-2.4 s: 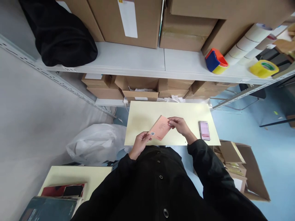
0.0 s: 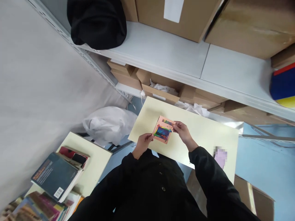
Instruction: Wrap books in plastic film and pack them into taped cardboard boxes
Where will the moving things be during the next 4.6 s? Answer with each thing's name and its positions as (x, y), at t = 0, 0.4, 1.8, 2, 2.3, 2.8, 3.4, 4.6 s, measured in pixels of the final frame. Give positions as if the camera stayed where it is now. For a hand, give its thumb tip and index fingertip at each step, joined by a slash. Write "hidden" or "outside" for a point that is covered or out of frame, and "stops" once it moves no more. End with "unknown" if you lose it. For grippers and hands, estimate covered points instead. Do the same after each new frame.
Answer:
small pink book: (163, 130) (151, 116) (150, 106) stops
orange and blue tape dispenser: (283, 86) (283, 86) (283, 86) (283, 86) (283, 86) (290, 84) (230, 138) (204, 150)
left hand: (155, 136)/(154, 136) (145, 122)/(143, 124) unknown
right hand: (173, 125)/(173, 124) (157, 111)/(160, 113) (154, 108)/(156, 105) (159, 113)/(160, 109) (206, 120)/(205, 117) outside (230, 157)/(228, 152) (198, 160)/(194, 154)

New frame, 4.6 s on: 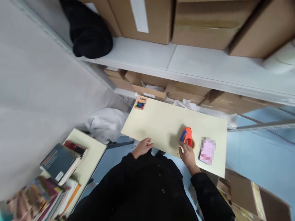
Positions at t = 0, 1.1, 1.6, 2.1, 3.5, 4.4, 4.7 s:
translucent plastic film sheet: hidden hidden hidden hidden (96, 127) (106, 122) (100, 118)
left hand: (154, 145)/(152, 140) (103, 165)/(105, 159) (93, 149)/(96, 145) (100, 133)/(101, 132) (93, 123)/(94, 125) (82, 125)/(85, 128) (69, 120)/(73, 119)
right hand: (180, 148)/(178, 143) (127, 152)/(127, 152) (110, 143)/(111, 142) (109, 128)/(107, 126) (87, 125)/(89, 123) (96, 113)/(98, 115) (88, 113)/(93, 112)

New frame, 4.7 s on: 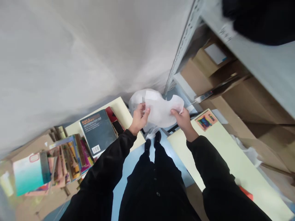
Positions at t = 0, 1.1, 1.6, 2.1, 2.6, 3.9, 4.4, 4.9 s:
translucent plastic film sheet: (161, 111) (216, 163) (200, 159) (197, 155) (193, 150) stops
left hand: (151, 109)/(149, 105) (230, 148)/(219, 147) (198, 143)/(194, 143) (192, 136)/(189, 130) (186, 157)/(192, 149) (189, 150)/(190, 142) (204, 117)/(199, 120) (203, 122)/(201, 122)
right hand: (171, 111)/(172, 109) (246, 204)/(246, 200) (234, 184)/(229, 181) (229, 181)/(235, 177) (206, 184)/(214, 177) (213, 177)/(214, 171) (207, 133)/(208, 129) (209, 130)/(207, 128)

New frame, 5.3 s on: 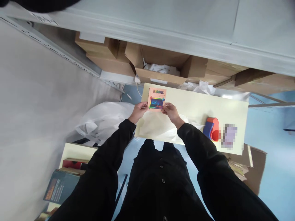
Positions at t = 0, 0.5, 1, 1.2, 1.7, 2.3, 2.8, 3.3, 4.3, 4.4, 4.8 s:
small pink book: (157, 99) (174, 130) (188, 130) (190, 130) (187, 130) (188, 131) (189, 131) (190, 131) (186, 123) (184, 124) (183, 125)
translucent plastic film sheet: (161, 126) (161, 126) (161, 126) (161, 126) (161, 126) (161, 126) (168, 124) stops
left hand: (149, 108)/(150, 104) (165, 137)/(165, 133) (177, 138)/(175, 132) (174, 137)/(171, 130) (172, 137)/(169, 130) (173, 141)/(172, 133) (184, 148)/(186, 141) (182, 148)/(185, 140) (151, 133)/(149, 127) stops
right hand: (162, 106)/(164, 106) (180, 139)/(180, 138) (194, 138)/(195, 138) (195, 136)/(197, 136) (193, 136)/(193, 136) (195, 137)/(193, 137) (197, 141)/(200, 136) (203, 140)/(197, 138) (182, 135)/(181, 131) (179, 134)/(178, 131) (188, 135)/(192, 130)

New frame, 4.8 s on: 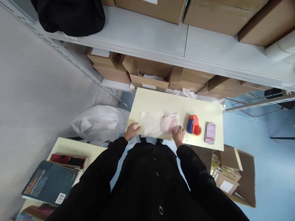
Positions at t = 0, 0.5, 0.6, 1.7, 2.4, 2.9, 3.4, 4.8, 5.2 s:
small pink book: (170, 123) (169, 123) (168, 121) (164, 124) (155, 124) (152, 125) (152, 125) hidden (141, 97)
translucent plastic film sheet: (159, 123) (158, 124) (158, 124) (160, 123) (154, 125) (153, 126) (152, 126) hidden (142, 96)
left hand: (140, 127)/(139, 124) (146, 131)/(145, 124) (146, 132)/(144, 125) (162, 139)/(164, 132) (152, 130)/(153, 126) unknown
right hand: (174, 131)/(177, 127) (172, 130)/(175, 126) (173, 130)/(173, 124) (170, 131)/(169, 126) (159, 131)/(160, 129) stops

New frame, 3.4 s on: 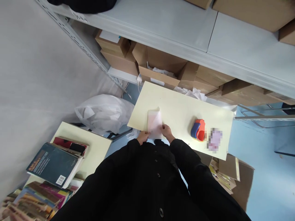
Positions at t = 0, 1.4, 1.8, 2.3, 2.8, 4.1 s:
small pink book: (155, 123) hidden (148, 92) stops
translucent plastic film sheet: (155, 124) hidden (148, 91) stops

